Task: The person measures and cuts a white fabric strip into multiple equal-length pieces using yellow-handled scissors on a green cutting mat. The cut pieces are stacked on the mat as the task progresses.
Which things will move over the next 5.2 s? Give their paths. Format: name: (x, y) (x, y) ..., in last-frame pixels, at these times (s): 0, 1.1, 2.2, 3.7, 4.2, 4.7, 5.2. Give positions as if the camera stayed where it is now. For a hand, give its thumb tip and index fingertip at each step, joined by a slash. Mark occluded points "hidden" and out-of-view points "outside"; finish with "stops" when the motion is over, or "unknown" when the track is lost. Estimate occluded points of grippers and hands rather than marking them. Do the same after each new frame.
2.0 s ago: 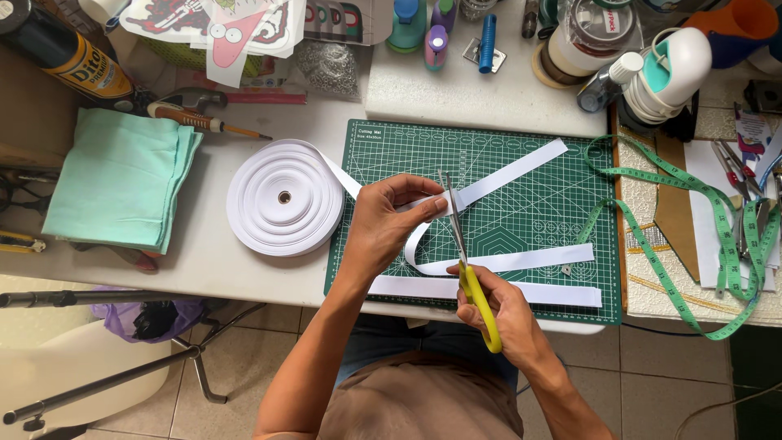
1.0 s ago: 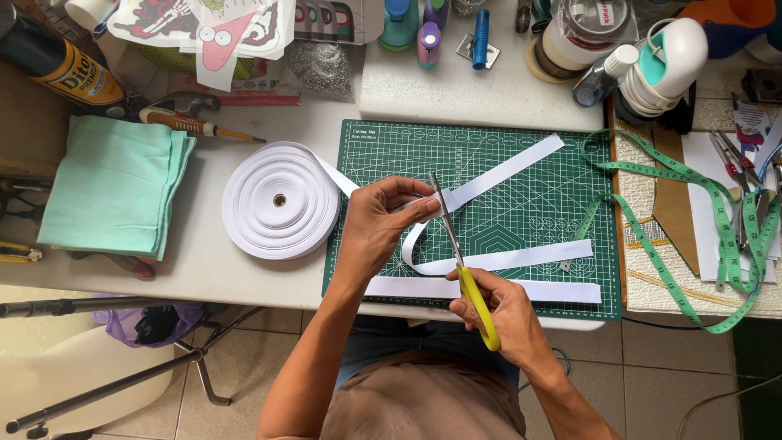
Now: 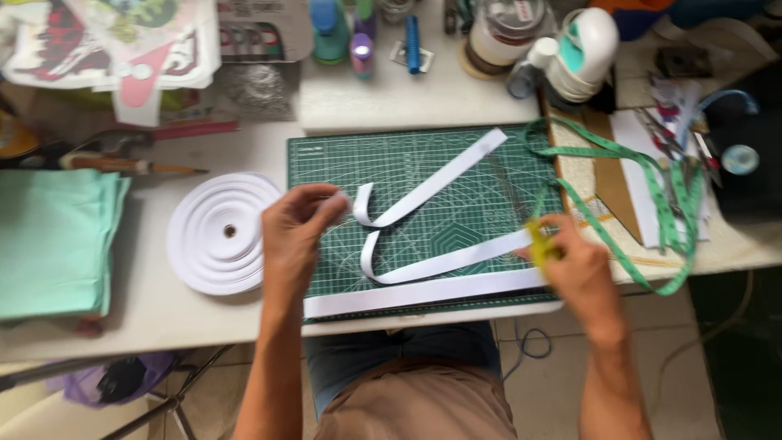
yellow-handled scissors: (533, 232) (625, 206) stops
left hand: (341, 199)/(340, 189) (346, 191)/(346, 182) (420, 212)/(411, 190) (302, 147)/(292, 146) (304, 141)/(291, 137) (298, 142)/(294, 140) (296, 142)/(292, 143)
right hand: (522, 253)/(538, 227) (512, 196)/(506, 187) (431, 211)/(426, 205) (489, 168)/(497, 145) (488, 163)/(499, 141) stops

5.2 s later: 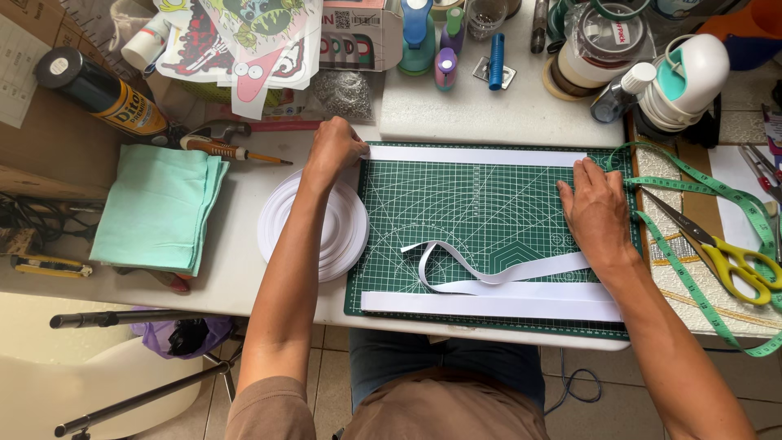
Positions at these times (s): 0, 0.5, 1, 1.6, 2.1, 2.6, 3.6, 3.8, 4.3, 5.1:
yellow-handled scissors: (715, 251) (715, 251) (715, 251) (710, 249) (573, 304) (477, 311) (472, 300) (473, 299) (482, 302) (722, 252)
white fabric strip: (474, 155) (476, 155) (487, 163) (510, 205) (505, 200) (498, 197) (496, 197) (495, 198) (484, 260) (484, 260)
left hand: (370, 145)/(365, 145) (373, 145)/(365, 142) (401, 198)/(401, 197) (454, 215)/(456, 218) (437, 209)/(440, 211) (433, 215)/(438, 214) (437, 228)/(440, 223) (436, 226)/(437, 223) (429, 225)/(432, 219) (360, 173)/(363, 170)
right hand: (558, 186)/(576, 163) (556, 185)/(574, 161) (687, 246)/(683, 226) (735, 285)/(748, 253) (548, 357)/(531, 302) (482, 357)/(456, 319) (458, 333)/(456, 308) (459, 331)/(459, 307) (469, 328)/(467, 303) (728, 265)/(741, 248)

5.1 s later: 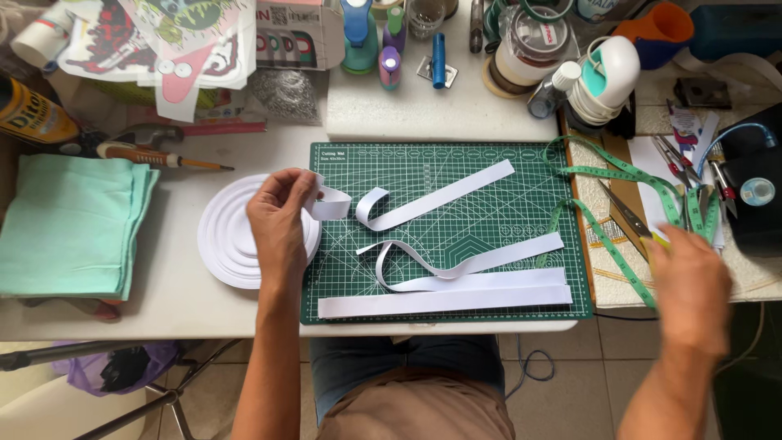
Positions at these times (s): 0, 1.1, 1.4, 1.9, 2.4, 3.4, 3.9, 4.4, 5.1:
left hand: (309, 176)/(311, 172) (442, 191)/(438, 185) (409, 184)/(402, 187) (327, 169)/(320, 168) (329, 161)/(322, 156) (319, 148)/(312, 145) (322, 150)/(308, 146) (323, 149)/(314, 141) (325, 164)/(314, 160)
right hand: (650, 243)/(660, 227) (439, 195)/(434, 181) (459, 187)/(459, 182) (523, 167)/(536, 154) (488, 190)/(506, 163) (499, 180)/(508, 162) (498, 181)/(509, 162) (498, 179)/(509, 161) (490, 185)/(502, 159)

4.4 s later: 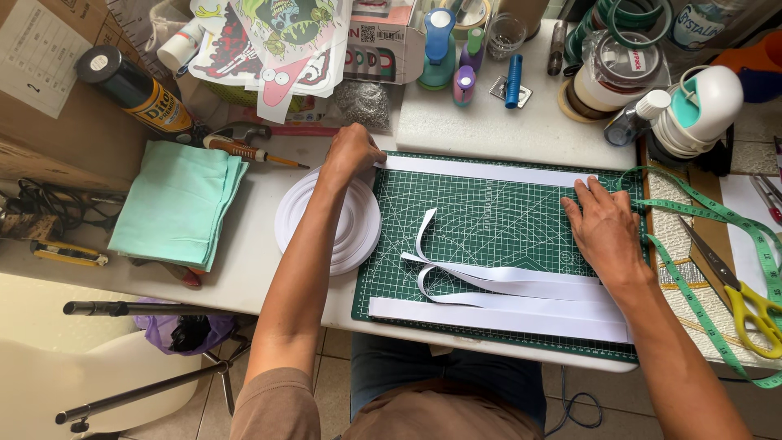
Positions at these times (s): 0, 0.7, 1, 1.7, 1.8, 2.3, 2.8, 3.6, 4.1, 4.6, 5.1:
yellow-handled scissors: (733, 288) (733, 288) (733, 288) (749, 297) (740, 299) (484, 327) (481, 302) (484, 307) (484, 306) (559, 297) (734, 285)
white fabric strip: (486, 171) (481, 171) (490, 182) (511, 210) (510, 209) (513, 208) (513, 208) (512, 209) (513, 208) (497, 214) (497, 214)
left hand: (389, 157)/(381, 149) (389, 172)/(379, 167) (414, 219)/(412, 217) (451, 218)/(451, 221) (450, 218)/(450, 222) (446, 221)/(449, 223) (450, 233)/(454, 231) (449, 237)/(454, 233) (448, 235)/(451, 235) (413, 191)/(417, 190) (436, 208)/(435, 190)
right hand: (562, 204)/(576, 187) (552, 209)/(569, 184) (690, 281)/(689, 254) (741, 317)/(756, 293) (715, 335)/(732, 317) (485, 370)/(461, 335) (466, 335)/(459, 304) (464, 338)/(465, 311) (469, 337)/(470, 314) (534, 311)/(549, 311) (757, 319)/(773, 312)

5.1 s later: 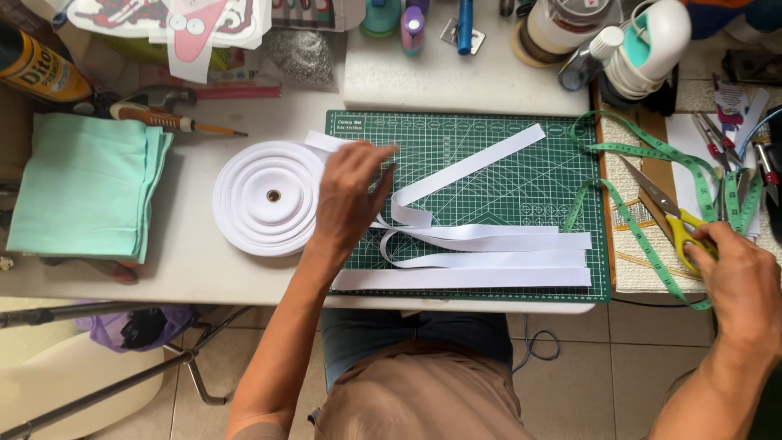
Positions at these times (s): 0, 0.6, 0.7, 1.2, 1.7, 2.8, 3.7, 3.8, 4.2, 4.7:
roll of white fabric tape: (272, 197) (272, 197) (272, 197) (272, 197) (272, 197) (271, 199) (243, 198) stops
white fabric strip: (455, 172) (453, 175) (451, 176) (463, 229) (456, 227) stops
left hand: (393, 169)/(391, 151) (411, 229)/(404, 199) (404, 230)/(398, 207) (411, 253)/(401, 229) (393, 168)/(389, 163) (356, 189)/(336, 189) (381, 174)/(351, 140) (379, 172)/(352, 139) (361, 152)/(336, 124) (371, 155)/(352, 126)
right hand: (692, 249)/(705, 242) (520, 188)/(510, 164) (511, 174)/(493, 142) (538, 238)/(533, 225) (451, 182)/(443, 176) (434, 168)/(432, 168) (512, 169)/(529, 141) (508, 175)/(528, 145) (501, 169)/(520, 138) (508, 164)/(525, 135)

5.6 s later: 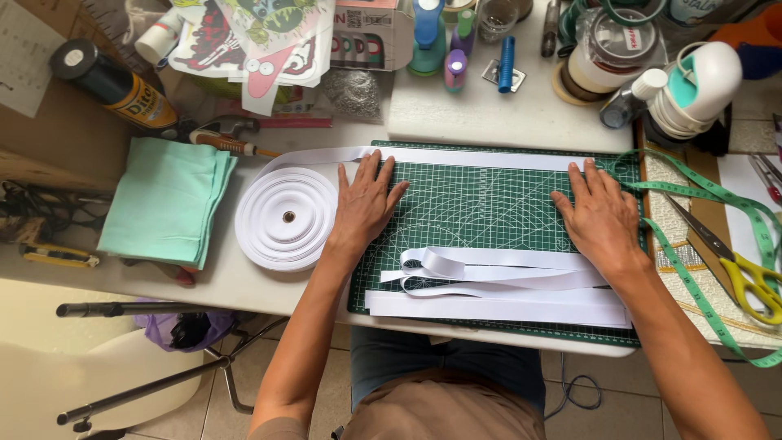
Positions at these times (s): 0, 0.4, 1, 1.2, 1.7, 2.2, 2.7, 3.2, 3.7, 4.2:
yellow-handled scissors: (731, 263) (731, 263) (731, 263) (731, 263) (731, 263) (731, 263) (746, 274) (508, 330) (490, 301) (485, 298)
left hand: (409, 180)/(391, 154) (401, 173)/(388, 156) (378, 143)/(370, 133) (377, 145)/(373, 142) (392, 167)/(384, 163) (472, 242)/(467, 243) (459, 218)/(464, 221) (449, 215)/(456, 207) (461, 230)/(459, 217) (461, 234)/(454, 222)
right hand: (553, 196)/(573, 166) (553, 194)/(574, 167) (548, 192)/(569, 166) (546, 191)/(568, 165) (551, 192)/(569, 161) (768, 303)/(768, 270) (746, 310)/(760, 275) (518, 381)/(486, 336) (483, 337)/(470, 310) (469, 339)/(469, 312)

